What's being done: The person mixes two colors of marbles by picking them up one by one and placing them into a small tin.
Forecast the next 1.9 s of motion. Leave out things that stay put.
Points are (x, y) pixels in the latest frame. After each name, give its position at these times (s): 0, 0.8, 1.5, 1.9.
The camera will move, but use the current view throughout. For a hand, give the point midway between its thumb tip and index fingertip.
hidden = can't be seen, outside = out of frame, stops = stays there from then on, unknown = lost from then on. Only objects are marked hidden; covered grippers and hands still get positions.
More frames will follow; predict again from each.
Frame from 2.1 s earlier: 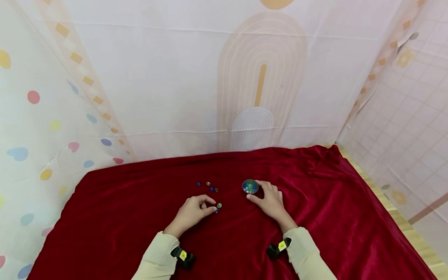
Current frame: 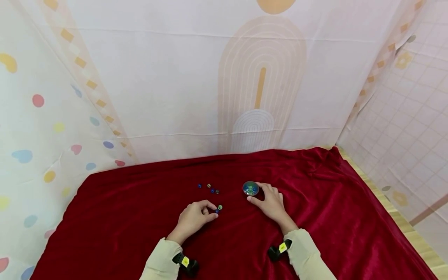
blue marble: (217, 212) (221, 202) (230, 192) (238, 190)
left hand: (208, 211) (212, 203) (221, 193) (229, 190)

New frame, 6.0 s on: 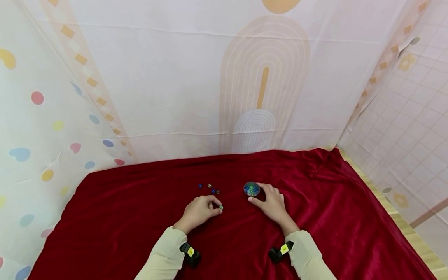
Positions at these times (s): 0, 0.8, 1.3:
green glass marble: (221, 207) (226, 203) (236, 193)
left hand: (212, 207) (217, 203) (227, 194)

